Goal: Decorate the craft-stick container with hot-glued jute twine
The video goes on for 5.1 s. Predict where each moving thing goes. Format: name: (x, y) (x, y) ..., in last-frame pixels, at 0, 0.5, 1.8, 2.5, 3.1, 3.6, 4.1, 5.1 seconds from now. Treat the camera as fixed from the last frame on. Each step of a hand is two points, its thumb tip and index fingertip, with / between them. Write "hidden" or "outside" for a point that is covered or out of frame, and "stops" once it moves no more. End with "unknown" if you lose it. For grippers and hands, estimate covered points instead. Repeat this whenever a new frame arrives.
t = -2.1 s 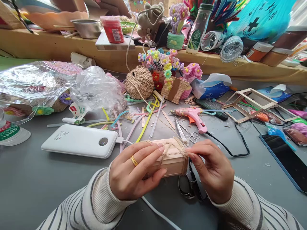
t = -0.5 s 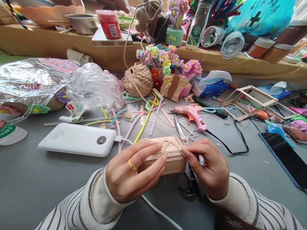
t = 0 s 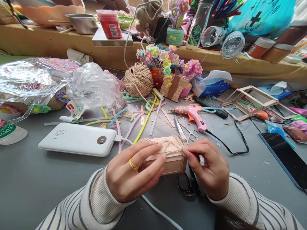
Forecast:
craft-stick container with twine trim: (165, 156) (164, 157) (164, 158) (165, 159) (164, 160) (166, 160) (165, 159) (165, 162)
jute twine strand: (177, 150) (175, 154) (175, 155) (175, 157) (177, 159) (177, 161) (177, 161) (179, 165)
left hand: (156, 165)/(163, 160) (156, 166)/(164, 162) (162, 160)/(160, 145) (165, 163)/(160, 145) (165, 165)/(160, 147) (163, 166)/(156, 141) (163, 166)/(156, 139) (162, 170)/(156, 143)
right hand: (188, 153)/(185, 152) (184, 156)/(184, 155) (183, 159)/(185, 161) (183, 161)/(186, 163) (182, 162)/(187, 151) (183, 167)/(184, 141) (185, 166)/(185, 140) (187, 171)/(186, 144)

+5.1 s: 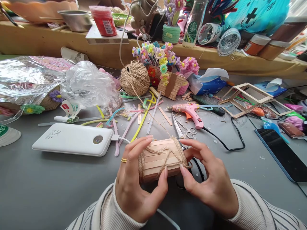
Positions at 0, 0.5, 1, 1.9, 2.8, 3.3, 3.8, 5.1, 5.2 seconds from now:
craft-stick container with twine trim: (162, 160) (162, 160) (162, 160) (162, 160) (162, 159) (162, 159) (159, 160) (149, 158) (149, 160)
large black-handled scissors: (188, 162) (188, 162) (188, 162) (188, 162) (188, 162) (188, 162) (188, 162) (184, 147) (188, 151)
jute twine strand: (175, 162) (175, 162) (174, 162) (175, 162) (174, 161) (174, 161) (175, 161) (159, 133) (159, 132)
left hand: (159, 167)/(152, 141) (158, 168)/(152, 141) (158, 168)/(152, 142) (159, 167)/(153, 142) (159, 167)/(153, 141) (158, 167)/(152, 142) (156, 169)/(143, 141) (147, 172)/(117, 145) (144, 171)/(116, 144)
right hand: (184, 168)/(182, 142) (184, 168)/(182, 142) (183, 169)/(182, 143) (183, 167)/(181, 142) (183, 167)/(181, 141) (182, 166)/(181, 141) (182, 164)/(182, 140) (186, 168)/(187, 162) (191, 170)/(193, 166)

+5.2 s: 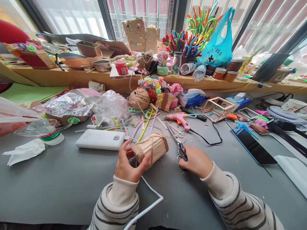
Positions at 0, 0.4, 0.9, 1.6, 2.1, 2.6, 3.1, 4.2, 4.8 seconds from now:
craft-stick container with twine trim: (151, 149) (151, 152) (149, 152) (152, 158) (163, 155) stops
large black-handled scissors: (179, 145) (200, 158) (200, 154) (202, 146) (211, 158) (206, 162) (201, 156) (196, 154) (195, 154)
jute twine strand: (157, 130) (161, 132) (153, 130) (151, 133) (164, 133) (167, 136) stops
left hand: (149, 153)/(129, 140) (148, 153)/(133, 145) (144, 154)/(134, 143) (145, 141)/(147, 142) (164, 134)/(166, 140) (164, 135)/(165, 141) (163, 133)/(166, 142) stops
right hand: (183, 159)/(184, 157) (203, 169)/(207, 173) (207, 173)/(204, 164) (207, 161)/(203, 158) (225, 180)/(218, 168) (216, 182)/(214, 168) (210, 174)/(207, 161) (206, 169)/(203, 160) (202, 172)/(202, 160)

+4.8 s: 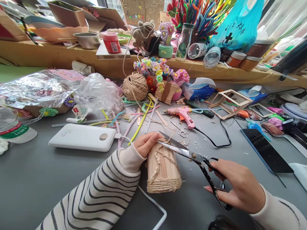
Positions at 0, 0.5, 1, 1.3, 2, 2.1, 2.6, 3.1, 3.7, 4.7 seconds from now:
craft-stick container with twine trim: (163, 167) (162, 167) (162, 166) (162, 167) (162, 167) (161, 167) (161, 167) (159, 165) (149, 154) (155, 145)
large black-handled scissors: (200, 160) (198, 159) (198, 158) (197, 159) (198, 160) (197, 159) (198, 159) (205, 154) (212, 148) (225, 161)
jute twine strand: (167, 139) (166, 139) (167, 139) (168, 138) (168, 137) (167, 137) (165, 136) (180, 150) stops
left hand: (162, 134)/(165, 145) (162, 133)/(164, 145) (162, 133)/(163, 144) (161, 132)/(163, 145) (156, 132)/(161, 134) (156, 132)/(160, 133) (155, 132)/(158, 132) (151, 132)/(154, 129) (136, 130)/(138, 125) (137, 132)/(143, 118)
right hand: (208, 182)/(208, 168) (209, 180)/(209, 170) (209, 178)/(211, 173) (209, 178)/(209, 171) (219, 179)/(215, 178) (222, 181)/(215, 178) (222, 180)/(212, 177) (208, 169)/(213, 170) (225, 159)/(224, 155) (164, 174)/(171, 117)

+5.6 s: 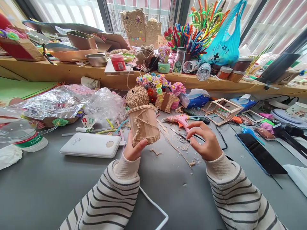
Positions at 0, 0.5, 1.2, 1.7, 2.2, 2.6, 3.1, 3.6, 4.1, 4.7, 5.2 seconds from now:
craft-stick container with twine trim: (143, 125) (126, 121) (132, 122) (156, 133) (155, 132) (153, 132) (142, 126) (153, 131) (157, 137) (159, 140) (160, 144)
jute twine strand: (181, 154) (181, 154) (185, 155) (176, 154) (179, 147) (197, 125) (221, 164) hidden (158, 141) (160, 140) (157, 148)
left hand: (145, 140)/(142, 125) (134, 135)/(125, 120) (131, 134)/(134, 121) (136, 145)/(156, 130) (141, 144)/(155, 128) (145, 147)/(150, 120) (139, 140)/(143, 127) (154, 146)/(152, 131) (156, 153)/(157, 135) (155, 156)/(157, 133) (151, 146)/(162, 133)
right hand: (191, 138)/(188, 140) (189, 135)/(186, 137) (187, 156)/(186, 158) (178, 157)/(178, 154) (184, 146)/(178, 140) (211, 136)/(208, 125) (241, 164)/(235, 165) outside (164, 126)/(168, 126) (165, 125)/(168, 124) (162, 129)/(163, 117)

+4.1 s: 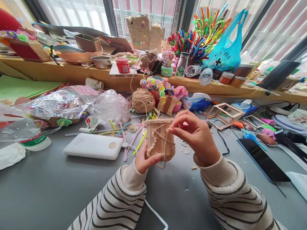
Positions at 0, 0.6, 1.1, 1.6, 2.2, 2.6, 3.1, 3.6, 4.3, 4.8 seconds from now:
craft-stick container with twine trim: (160, 139) (162, 142) (164, 147) (166, 149) (163, 142) (160, 140) (160, 140) (160, 140) (165, 147) (166, 147)
jute twine strand: (166, 144) (167, 145) (162, 151) (161, 166) (163, 165) (166, 162) (166, 162) (166, 159) (167, 169) (168, 168)
left hand: (160, 156)/(160, 137) (159, 158)/(160, 135) (154, 148)/(165, 135) (169, 142)/(161, 125) (168, 136)/(150, 125) (165, 134)/(145, 125) (163, 133)/(146, 125) (162, 133)/(145, 125) (166, 138)/(151, 126) (168, 139)/(152, 127)
right hand: (170, 129)/(173, 129) (170, 128)/(173, 127) (166, 131)/(168, 120) (168, 133)/(167, 122) (170, 139)/(172, 134) (171, 146)/(167, 142) (174, 148)/(167, 142) (175, 150)/(166, 143) (166, 130)/(164, 127) (166, 133)/(165, 130)

